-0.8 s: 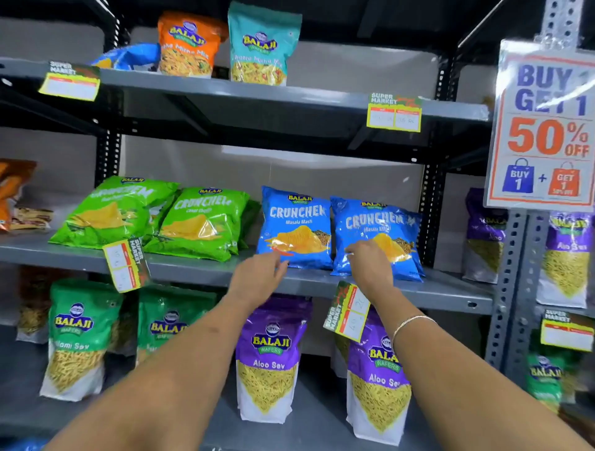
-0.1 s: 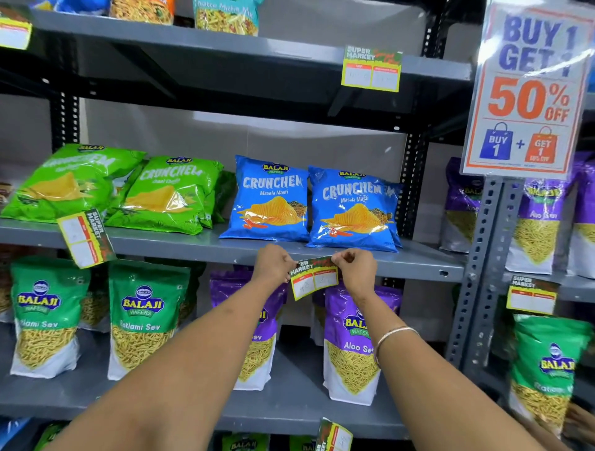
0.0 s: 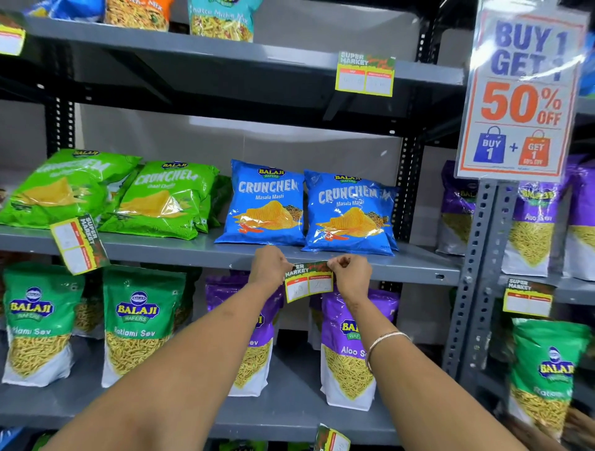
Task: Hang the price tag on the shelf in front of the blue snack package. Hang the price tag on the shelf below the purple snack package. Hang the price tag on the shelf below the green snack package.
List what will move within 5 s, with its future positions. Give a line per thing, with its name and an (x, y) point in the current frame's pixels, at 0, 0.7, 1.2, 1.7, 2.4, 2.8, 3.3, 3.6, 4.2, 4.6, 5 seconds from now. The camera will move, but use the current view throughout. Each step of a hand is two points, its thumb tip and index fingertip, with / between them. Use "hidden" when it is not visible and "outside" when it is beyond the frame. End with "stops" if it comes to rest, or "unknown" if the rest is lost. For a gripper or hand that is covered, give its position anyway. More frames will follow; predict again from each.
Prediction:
yellow supermarket price tag: (332, 440) (332, 440) (332, 440) outside (328, 450) outside (332, 446) (332, 446) (332, 446) (332, 446) hidden
yellow supermarket price tag: hidden hidden (106, 429) (106, 429) (106, 429) (106, 429) (106, 429) (87, 438) (76, 436) (73, 434) (29, 423)
left hand: (289, 266)/(288, 269) (300, 256)/(274, 248) (293, 433)/(292, 447) outside (303, 431)/(303, 450) (309, 437)/(292, 448) outside outside (65, 430)/(68, 435) (74, 422)/(71, 430) (62, 367)/(33, 374)
right hand: (332, 262)/(330, 267) (327, 256)/(343, 261) (341, 397)/(336, 403) (340, 431)/(339, 440) (345, 433)/(346, 438) (343, 429)/(360, 434) (152, 402)/(149, 410) (100, 409)/(94, 415) (116, 418)/(121, 424) (122, 416)/(130, 416) (102, 370)/(122, 356)

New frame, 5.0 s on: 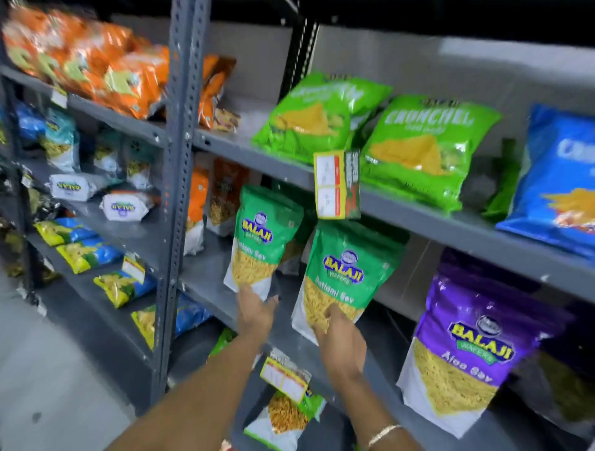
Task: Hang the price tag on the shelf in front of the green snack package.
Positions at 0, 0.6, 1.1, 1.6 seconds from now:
yellow supermarket price tag: (337, 184) (341, 189) (343, 203) (342, 206)
left hand: (276, 296)/(253, 289) (330, 151)/(329, 156) (316, 176)/(319, 181) (326, 172)/(306, 189)
right hand: (312, 319)/(328, 311) (364, 209)/(357, 206) (385, 187)/(379, 202) (389, 187)/(390, 189)

